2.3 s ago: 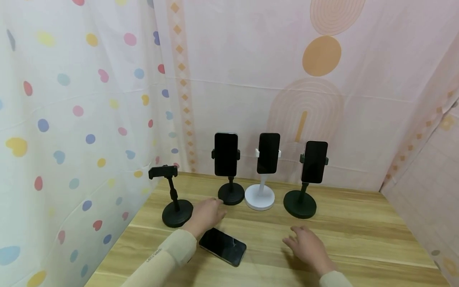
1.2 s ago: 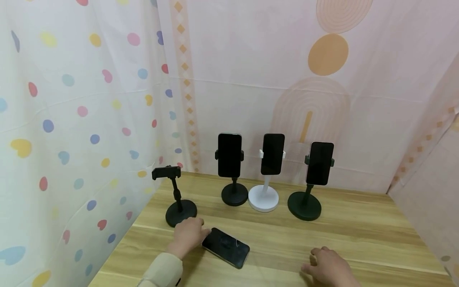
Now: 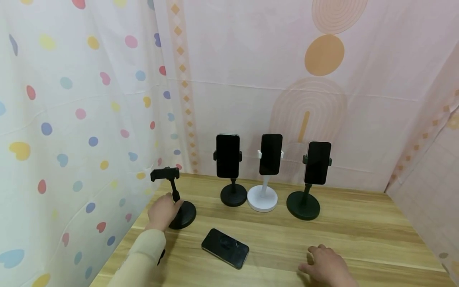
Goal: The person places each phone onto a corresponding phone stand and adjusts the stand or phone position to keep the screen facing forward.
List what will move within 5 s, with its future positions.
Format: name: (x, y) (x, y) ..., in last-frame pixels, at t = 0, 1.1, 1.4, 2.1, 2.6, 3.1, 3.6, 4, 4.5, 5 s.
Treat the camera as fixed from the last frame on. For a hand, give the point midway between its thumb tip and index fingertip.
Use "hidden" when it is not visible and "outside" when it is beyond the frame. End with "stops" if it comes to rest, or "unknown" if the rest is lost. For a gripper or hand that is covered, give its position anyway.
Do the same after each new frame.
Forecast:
black phone stand with round base: (176, 196) (178, 199) (183, 200) (203, 199) (218, 203) (242, 205) (260, 208) (267, 209) stops
left hand: (168, 201) (171, 196) (176, 196) (195, 198) (210, 202) (233, 203) (251, 208) (258, 209) stops

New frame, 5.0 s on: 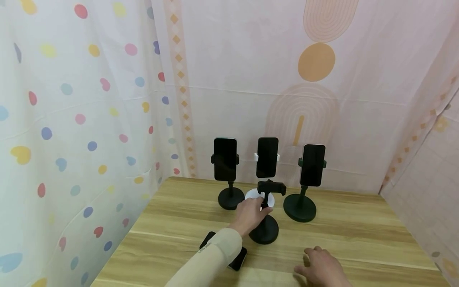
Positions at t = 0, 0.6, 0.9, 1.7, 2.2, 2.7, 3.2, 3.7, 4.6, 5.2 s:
left hand: (257, 208) (253, 200) (255, 191) (264, 187) (263, 188) (263, 186) (263, 186) (263, 188) (263, 184) (253, 186)
right hand: (288, 261) (285, 257) (282, 253) (275, 251) (274, 252) (274, 254) (272, 254) (268, 256) (252, 257) (248, 259)

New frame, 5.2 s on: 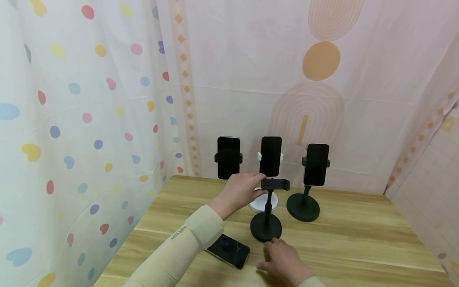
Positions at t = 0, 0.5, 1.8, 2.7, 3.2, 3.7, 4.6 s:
left hand: (256, 185) (249, 187) (201, 210) (193, 213) stops
right hand: (250, 258) (246, 254) (231, 252) (222, 254) (221, 253) (221, 254) (231, 256)

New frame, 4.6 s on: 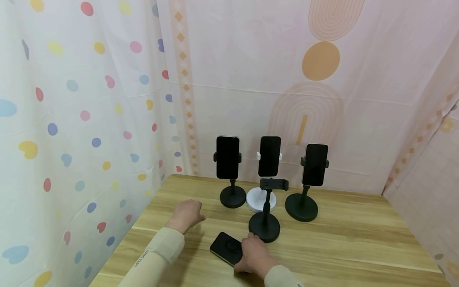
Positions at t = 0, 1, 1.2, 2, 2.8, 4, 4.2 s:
black smartphone with silver edge: (231, 250) (241, 235) (242, 231) (246, 214) (257, 199) (272, 187) (272, 187)
left hand: (191, 216) (194, 217) (195, 217) (204, 216) (219, 210) (250, 184) (251, 185)
right hand: (229, 256) (239, 243) (240, 239) (243, 223) (249, 208) (259, 197) (260, 196)

